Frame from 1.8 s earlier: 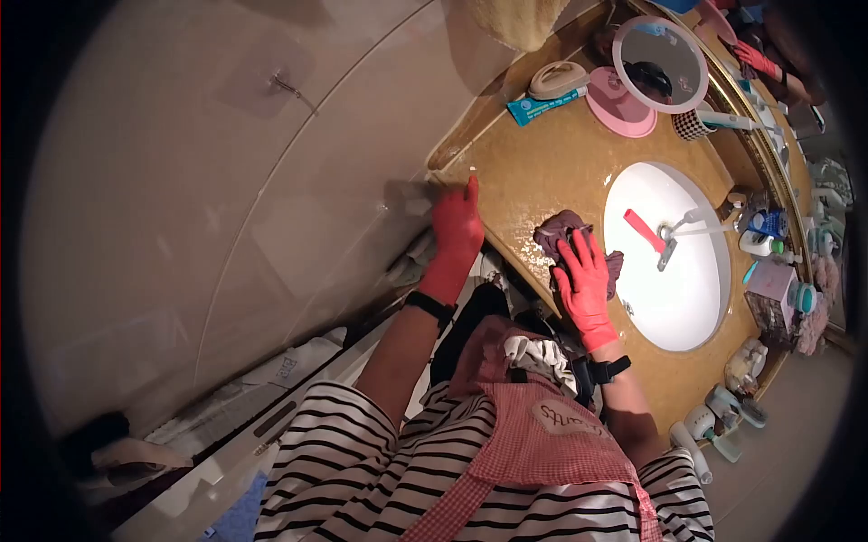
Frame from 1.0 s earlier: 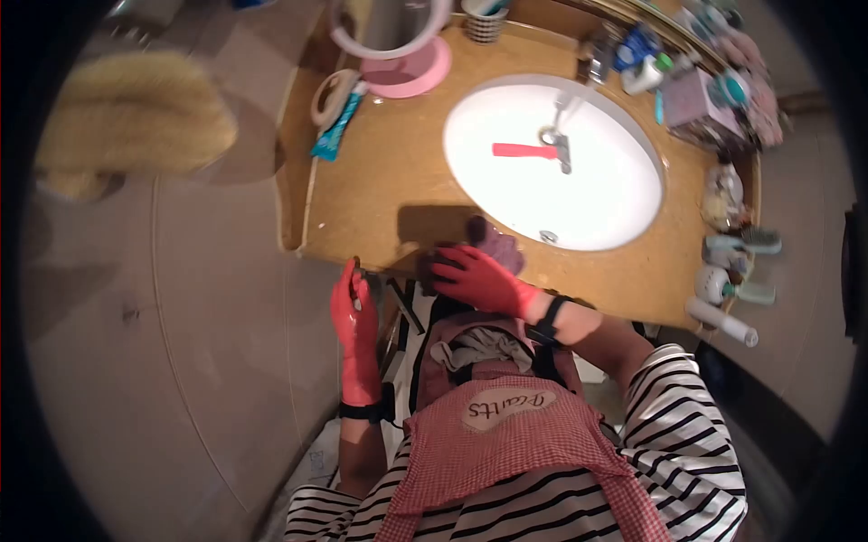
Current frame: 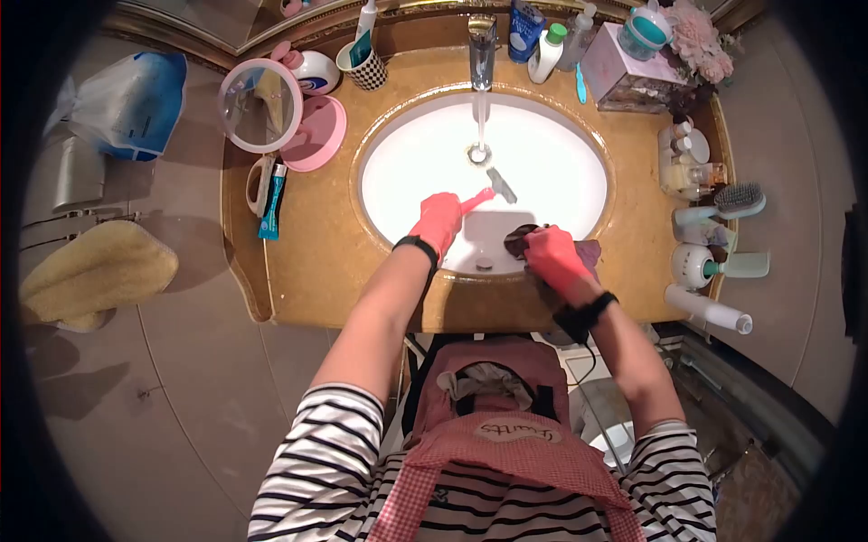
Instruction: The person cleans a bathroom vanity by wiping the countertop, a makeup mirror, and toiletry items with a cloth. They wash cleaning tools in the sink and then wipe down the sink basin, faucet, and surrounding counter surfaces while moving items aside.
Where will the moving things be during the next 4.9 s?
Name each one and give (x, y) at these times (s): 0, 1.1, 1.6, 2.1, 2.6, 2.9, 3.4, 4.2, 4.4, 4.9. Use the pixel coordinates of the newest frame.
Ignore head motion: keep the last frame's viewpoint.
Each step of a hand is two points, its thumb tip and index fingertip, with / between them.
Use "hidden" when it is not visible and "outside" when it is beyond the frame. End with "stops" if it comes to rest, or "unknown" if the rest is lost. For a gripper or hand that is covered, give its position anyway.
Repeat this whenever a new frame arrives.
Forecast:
purple cleaning cloth: (553, 253) (499, 180) (500, 175) (513, 166) (520, 150) (512, 146) (510, 152) (515, 162) (500, 154) (517, 180)
scraper with red handle: (480, 198) (380, 185) stops
left hand: (452, 211)/(451, 206) (366, 220)/(351, 200) stops
right hand: (529, 242)/(527, 237) (461, 177)/(463, 168) (462, 151)/(467, 155) (490, 164)/(491, 162) (481, 142)/(480, 137) (477, 145)/(478, 142) (466, 149)/(463, 146) (467, 145)/(467, 140) (471, 153)/(463, 148) (477, 166)/(487, 163)

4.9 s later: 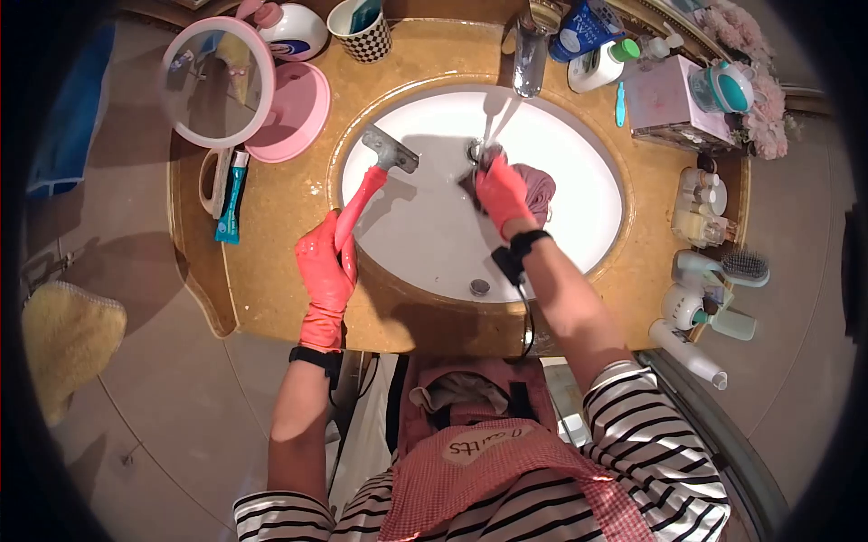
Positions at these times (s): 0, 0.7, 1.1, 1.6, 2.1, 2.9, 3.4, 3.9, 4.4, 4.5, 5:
purple cleaning cloth: (522, 188) (519, 168) (550, 180) (550, 180) (547, 193) stops
scraper with red handle: (369, 187) (370, 187) (371, 185) (370, 185) (445, 201) (483, 183) (478, 181) (482, 191) (489, 185) stops
left hand: (344, 232)/(335, 210) (347, 234)/(335, 209) (345, 233)/(335, 209) (346, 233)/(335, 208) (428, 231)/(448, 189) (475, 220)/(490, 175) (474, 217)/(486, 171) (472, 219)/(488, 181) (478, 211)/(495, 172) (479, 213)/(495, 174) (487, 214)/(497, 178)
right hand: (480, 166)/(490, 162) (481, 166)/(471, 152) (480, 155)/(491, 142) (480, 148)/(492, 149) (503, 219)/(506, 190) stops

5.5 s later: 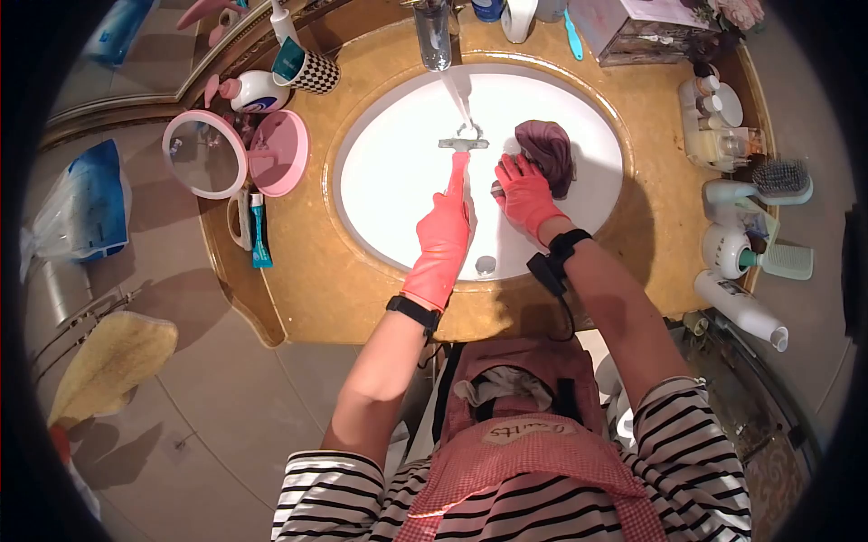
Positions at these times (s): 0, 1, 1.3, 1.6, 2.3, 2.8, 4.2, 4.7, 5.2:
purple cleaning cloth: (542, 156) (526, 141) (526, 140) (523, 139) (523, 119) (412, 173) (540, 141) (519, 124) (454, 157)
scraper with red handle: (458, 168) (362, 201) (365, 201) (363, 201) (355, 202) (355, 198) stops
left hand: (461, 199)/(459, 153) (368, 248)/(347, 218) (369, 250)/(350, 222) (369, 249)/(349, 220) (367, 248)/(346, 221) (366, 247)/(344, 222) (366, 245)/(350, 227) (364, 247)/(348, 223) (365, 247)/(346, 219)
right hand: (500, 194)/(499, 165) (475, 137)/(469, 131) (473, 138)/(474, 137) (467, 134)/(453, 126) (477, 88)/(489, 78) (384, 245)/(386, 233) (595, 172)/(601, 170) (529, 85)/(538, 83) (455, 193)/(441, 178)

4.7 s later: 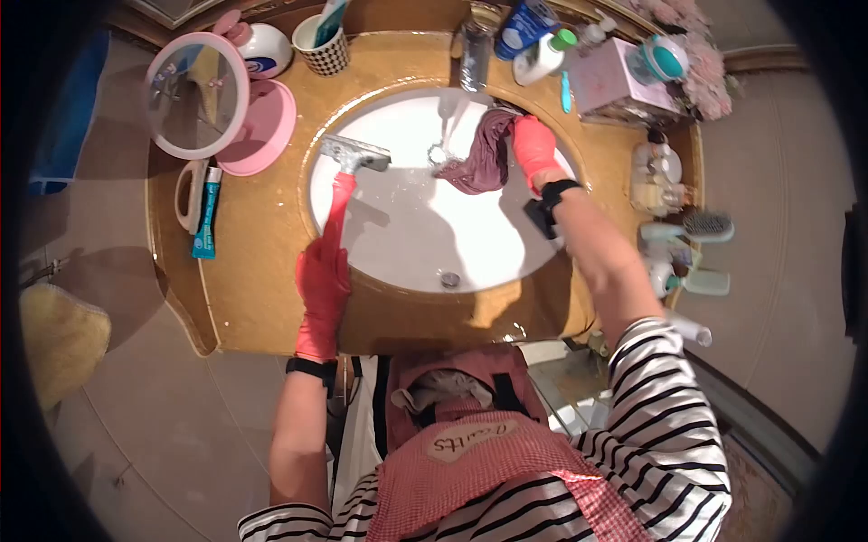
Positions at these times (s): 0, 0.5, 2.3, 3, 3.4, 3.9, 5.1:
purple cleaning cloth: (486, 153) (428, 173) (481, 130) (458, 141) (465, 120) (438, 108) (423, 182)
scraper with red handle: (342, 192) (342, 191) hidden (449, 201) stops
left hand: (340, 246)/(329, 218) (341, 247)/(333, 213) (487, 126)/(477, 104) (456, 108)/(462, 122) (461, 98)/(457, 82) (423, 101)/(412, 80) (417, 160)/(431, 169)
right hand: (510, 122)/(516, 121) (422, 206)/(411, 191) (471, 108)/(454, 113) (491, 117)/(486, 125) (485, 131)/(462, 134) (454, 133)/(457, 116) (416, 210)/(426, 190)

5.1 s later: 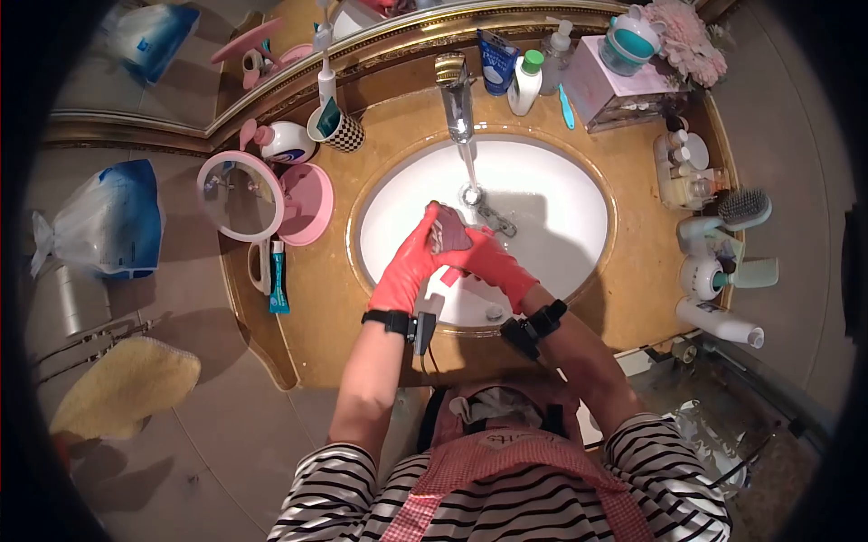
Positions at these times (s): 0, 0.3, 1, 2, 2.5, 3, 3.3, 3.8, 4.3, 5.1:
purple cleaning cloth: (449, 230) (428, 262) (477, 271) (561, 241) (564, 242) (567, 244) (567, 243) (567, 244) (564, 244) (451, 92)
left hand: (439, 212)/(457, 215) (395, 229)/(433, 215) (476, 226)/(482, 240) (478, 192)/(468, 186) (490, 194)/(474, 185) (478, 195)/(478, 181) (477, 203)/(484, 185) (481, 162)/(486, 157) (448, 106)/(451, 60) (442, 120)/(427, 91)
right hand: (443, 258)/(455, 236) (446, 254)/(417, 251) (484, 297)/(486, 273) (571, 261)/(581, 239) (570, 265)/(581, 239) (570, 267)/(587, 235) (570, 267)/(586, 236) (569, 267)/(585, 236) (568, 265)/(582, 234) (464, 106)/(467, 57)

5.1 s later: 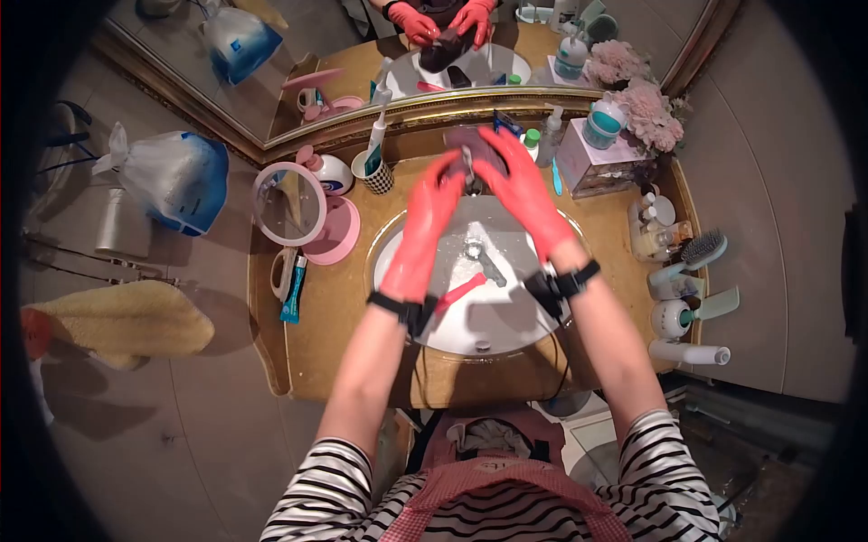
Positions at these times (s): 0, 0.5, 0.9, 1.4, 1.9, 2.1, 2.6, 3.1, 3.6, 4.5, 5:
purple cleaning cloth: (472, 152) (470, 180) (470, 216) (606, 313) (595, 294) (542, 357) (308, 383) (563, 399) (604, 318) (601, 256) (592, 227)
white bottle with green cap: (530, 145) (530, 145) (530, 145) (530, 145) (530, 145) (530, 145) (530, 145) (530, 145) (530, 145) (509, 198) (532, 266)
left hand: (462, 173)/(454, 151) (457, 194)/(455, 184) (465, 229)/(459, 218) (534, 338)/(540, 315) (462, 348)/(459, 329) (384, 366)/(372, 348) (309, 434)/(300, 421) (355, 396)/(349, 379) (543, 318)/(533, 284) (516, 205)/(500, 198) (470, 229)/(465, 219)
right hand: (480, 161)/(486, 128) (482, 192)/(482, 171) (490, 220)/(483, 201) (595, 329)/(619, 301) (592, 307)/(597, 282) (540, 371)/(544, 346) (318, 395)/(301, 388) (563, 409)/(557, 400) (593, 335)/(613, 311) (600, 275)/(610, 253) (590, 238)/(599, 218)

